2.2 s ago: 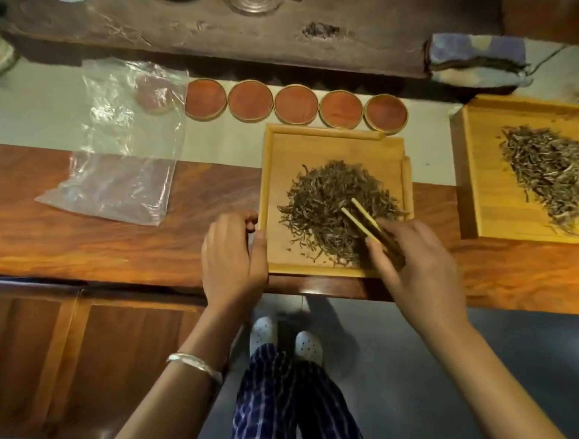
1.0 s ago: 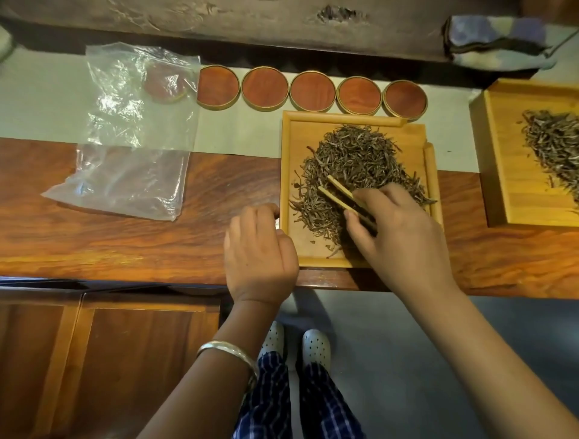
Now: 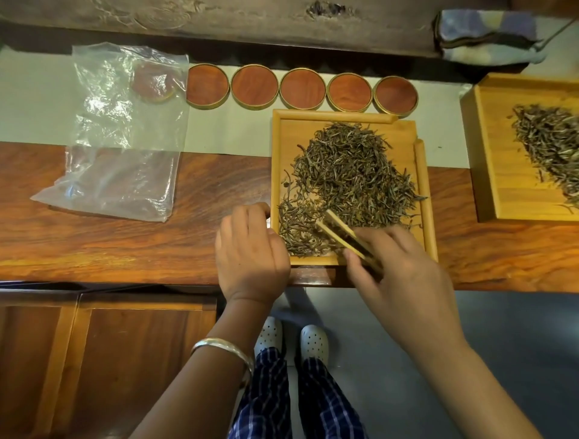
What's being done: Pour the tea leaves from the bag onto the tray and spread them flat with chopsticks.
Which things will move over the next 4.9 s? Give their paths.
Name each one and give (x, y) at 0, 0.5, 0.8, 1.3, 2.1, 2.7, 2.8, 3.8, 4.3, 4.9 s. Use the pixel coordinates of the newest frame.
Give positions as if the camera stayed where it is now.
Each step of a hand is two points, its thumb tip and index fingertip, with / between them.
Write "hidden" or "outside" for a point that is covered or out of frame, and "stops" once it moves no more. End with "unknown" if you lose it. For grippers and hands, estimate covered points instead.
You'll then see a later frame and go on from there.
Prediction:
bamboo tea tongs (chopsticks): (350, 242) (376, 249) (366, 248) (411, 255) (418, 235) (424, 221) (414, 224) (362, 166) (337, 174) (333, 155)
right hand: (351, 252)/(356, 234) (374, 260)/(381, 240) (362, 258)/(367, 241) (409, 265)/(416, 249) (416, 244)/(426, 229) (424, 225)/(433, 211) (410, 228)/(420, 214) (360, 167)/(369, 155) (335, 174)/(344, 162) (330, 157)/(341, 146)

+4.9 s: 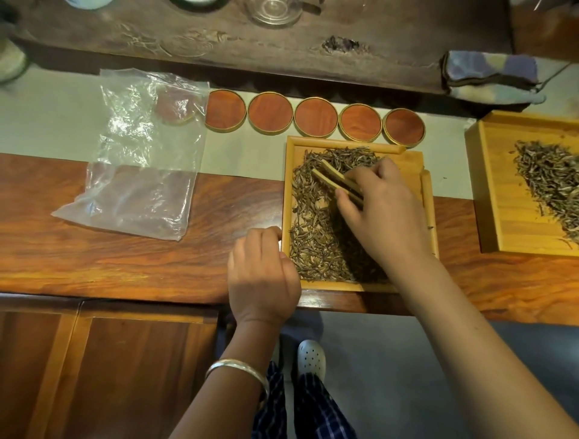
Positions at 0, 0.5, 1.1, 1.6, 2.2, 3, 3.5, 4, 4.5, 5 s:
bamboo tea tongs (chopsticks): (344, 185) (335, 171) (351, 207) (370, 191) (387, 194) (412, 203) (417, 209) (368, 179) (377, 176) (368, 174)
right hand: (341, 187)/(352, 176) (331, 171)/(341, 159) (346, 211)/(354, 195) (367, 193)/(377, 179) (382, 195)/(393, 184) (407, 205)/(417, 192) (412, 214)/(423, 201) (365, 182)/(372, 170) (372, 177)/(382, 166) (364, 174)/(371, 163)

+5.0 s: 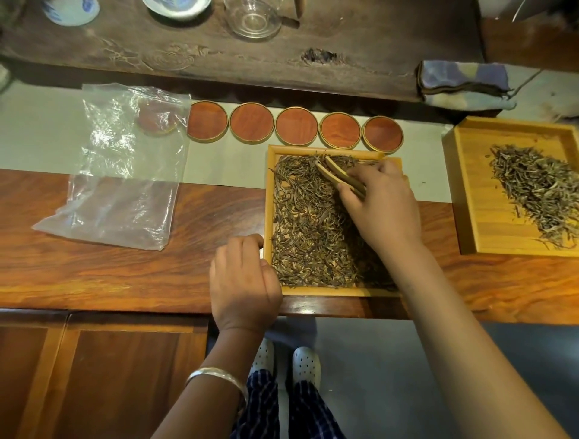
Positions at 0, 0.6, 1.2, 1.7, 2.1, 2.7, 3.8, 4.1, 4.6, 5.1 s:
bamboo tea tongs (chopsticks): (346, 180) (364, 208) (338, 182) (331, 189) (329, 189) (334, 207) (364, 198) (370, 207) (375, 244) (407, 256)
right hand: (343, 180)/(350, 169) (359, 212)/(367, 198) (333, 183)/(341, 174) (329, 188)/(337, 181) (325, 189)/(333, 175) (328, 209)/(335, 193) (360, 198)/(370, 185) (365, 208)/(374, 195) (370, 251)/(376, 233) (402, 261)/(412, 246)

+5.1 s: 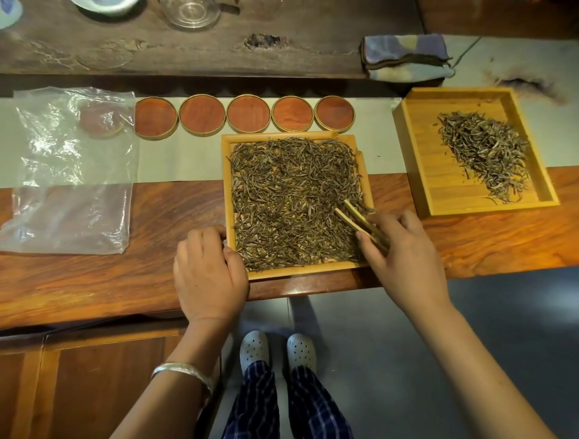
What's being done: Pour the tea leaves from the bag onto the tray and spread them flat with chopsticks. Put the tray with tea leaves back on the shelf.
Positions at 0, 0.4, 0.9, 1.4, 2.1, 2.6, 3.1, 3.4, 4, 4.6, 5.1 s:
shallow square bamboo tray of tea leaves: (298, 203) (298, 203) (298, 203) (298, 203) (298, 203) (298, 203) (298, 203) (298, 203) (298, 203) (301, 200) (336, 179)
bamboo tea tongs (chopsticks): (365, 227) (377, 223) (365, 212) (358, 214) (351, 204) (361, 162) (282, 57) (280, 55) (292, 62) stops
left hand: (225, 250)/(222, 245) (225, 249)/(222, 244) (225, 252)/(222, 244) (225, 253)/(222, 243) (225, 252)/(222, 244) (227, 250)/(224, 245) (226, 199)/(231, 204) (227, 190)/(229, 192) (223, 195)/(231, 194) (229, 218)/(228, 199) (234, 189)/(238, 165)
right hand: (361, 232)/(370, 217) (372, 228)/(380, 219) (361, 216)/(370, 205) (354, 216)/(363, 206) (346, 207)/(357, 196) (360, 171)/(362, 152) (282, 58)/(277, 48) (280, 57)/(273, 47) (374, 123)/(370, 111) (380, 208)/(366, 198) (430, 196)/(424, 184)

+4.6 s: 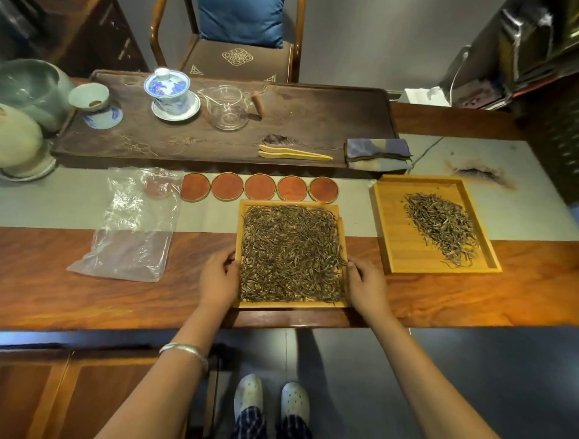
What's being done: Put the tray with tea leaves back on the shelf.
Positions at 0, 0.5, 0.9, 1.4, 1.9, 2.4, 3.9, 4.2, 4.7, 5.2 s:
shallow square bamboo tray of tea leaves: (290, 253) (309, 242) (433, 212) outside hidden hidden hidden hidden hidden hidden
left hand: (236, 262)/(237, 248) (241, 244)/(245, 227) (338, 193)/(352, 174) outside unknown
right hand: (351, 264)/(341, 255) (375, 258)/(374, 249) (529, 251)/(525, 237) outside unknown

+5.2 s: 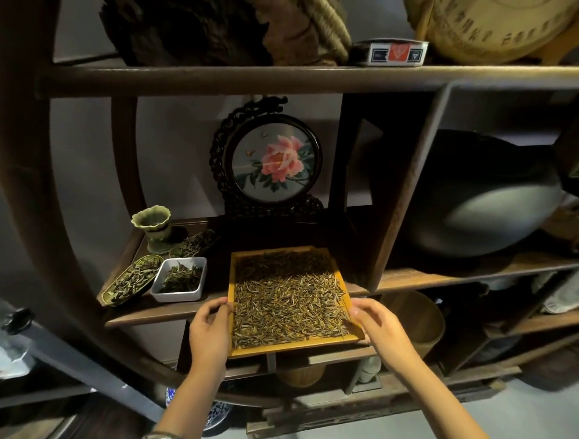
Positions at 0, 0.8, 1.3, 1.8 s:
shallow square bamboo tray of tea leaves: (289, 299) (290, 290) (292, 273) (293, 260)
left hand: (226, 303)/(229, 298) (252, 366)/(234, 318) (253, 325)/(242, 304) (255, 308)/(245, 294)
right hand: (349, 311)/(346, 301) (328, 343)/(347, 309) (330, 318)/(345, 287) (336, 300)/(343, 279)

